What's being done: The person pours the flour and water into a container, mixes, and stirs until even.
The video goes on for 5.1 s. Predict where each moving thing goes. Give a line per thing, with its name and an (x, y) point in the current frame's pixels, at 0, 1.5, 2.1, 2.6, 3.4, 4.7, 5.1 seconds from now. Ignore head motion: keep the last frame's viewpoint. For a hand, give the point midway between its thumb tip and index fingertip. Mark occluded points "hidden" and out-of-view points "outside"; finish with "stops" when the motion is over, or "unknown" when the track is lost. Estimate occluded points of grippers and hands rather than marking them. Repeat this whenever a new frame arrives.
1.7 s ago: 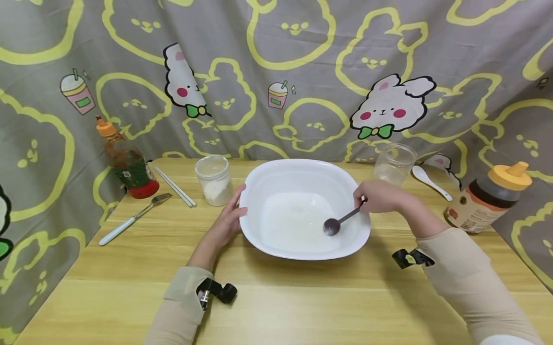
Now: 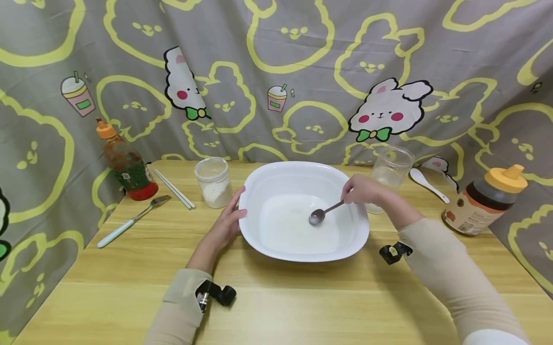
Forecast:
dark brown long-handled spoon: (329, 209) (339, 201) (292, 208) (318, 233) (307, 198) (311, 218) (328, 234)
right hand: (346, 203) (354, 199) (309, 208) (335, 220) (323, 199) (332, 213) (346, 221)

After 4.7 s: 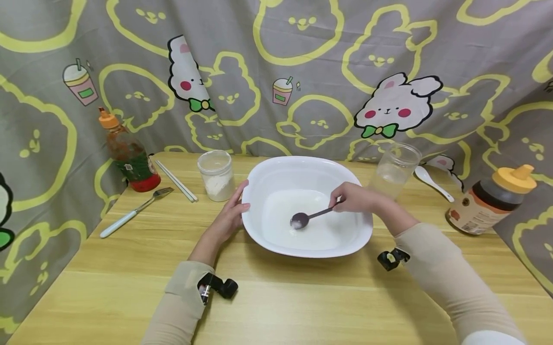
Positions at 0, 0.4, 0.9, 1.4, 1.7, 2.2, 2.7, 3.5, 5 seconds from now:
dark brown long-handled spoon: (314, 215) (332, 230) (317, 214) (331, 210) (310, 214) (330, 210) (313, 211) (312, 208) (329, 193)
right hand: (337, 210) (351, 218) (339, 210) (350, 205) (333, 210) (349, 205) (334, 208) (333, 206) (345, 194)

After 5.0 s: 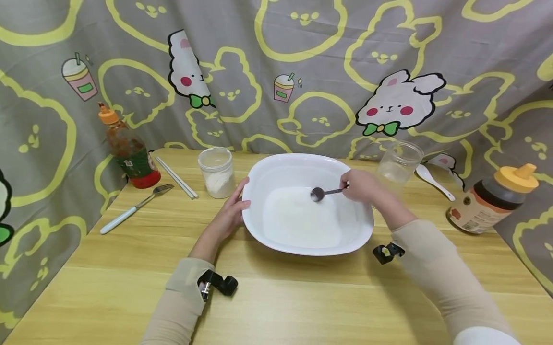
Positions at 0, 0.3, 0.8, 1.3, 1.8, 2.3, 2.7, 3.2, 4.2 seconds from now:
dark brown long-handled spoon: (330, 192) (317, 186) (315, 185) (303, 187) (290, 203) (333, 210) (319, 194) (323, 208) (321, 198)
right hand: (346, 192) (331, 187) (326, 185) (314, 187) (306, 204) (350, 204) (334, 197) (341, 205) (338, 200)

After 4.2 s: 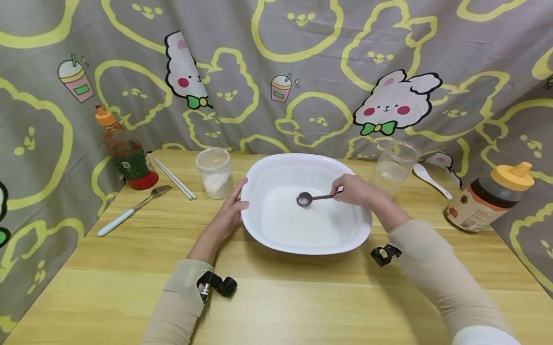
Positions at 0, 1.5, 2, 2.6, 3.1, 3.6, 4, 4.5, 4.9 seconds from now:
dark brown long-handled spoon: (319, 197) (334, 211) (307, 196) (321, 228) (332, 196) (303, 203) (329, 212) (312, 194) (301, 219)
right hand: (336, 200) (354, 205) (325, 199) (342, 218) (350, 193) (321, 205) (347, 209) (328, 197) (321, 217)

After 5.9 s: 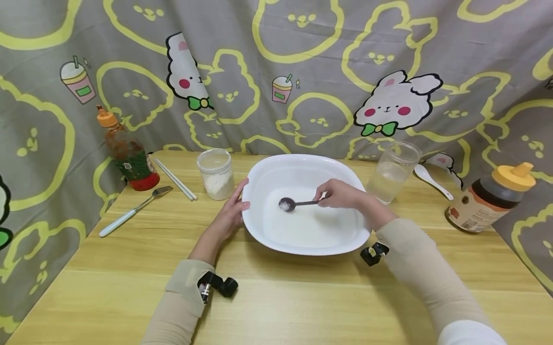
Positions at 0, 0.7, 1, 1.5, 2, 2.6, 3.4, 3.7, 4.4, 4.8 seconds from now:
dark brown long-handled spoon: (302, 203) (326, 201) (304, 202) (324, 218) (310, 199) (335, 219) (298, 215) (322, 227) (304, 193) (310, 228)
right hand: (320, 205) (341, 200) (321, 205) (343, 212) (327, 202) (354, 211) (319, 212) (342, 217) (321, 196) (331, 218)

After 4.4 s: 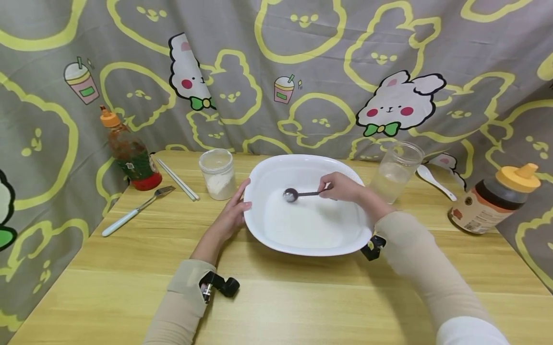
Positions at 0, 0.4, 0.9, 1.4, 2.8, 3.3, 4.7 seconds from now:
dark brown long-handled spoon: (306, 194) (312, 228) (344, 196) (296, 202) (297, 212) (343, 215) (312, 197)
right hand: (323, 197) (333, 219) (360, 193) (314, 204) (317, 212) (360, 208) (327, 199)

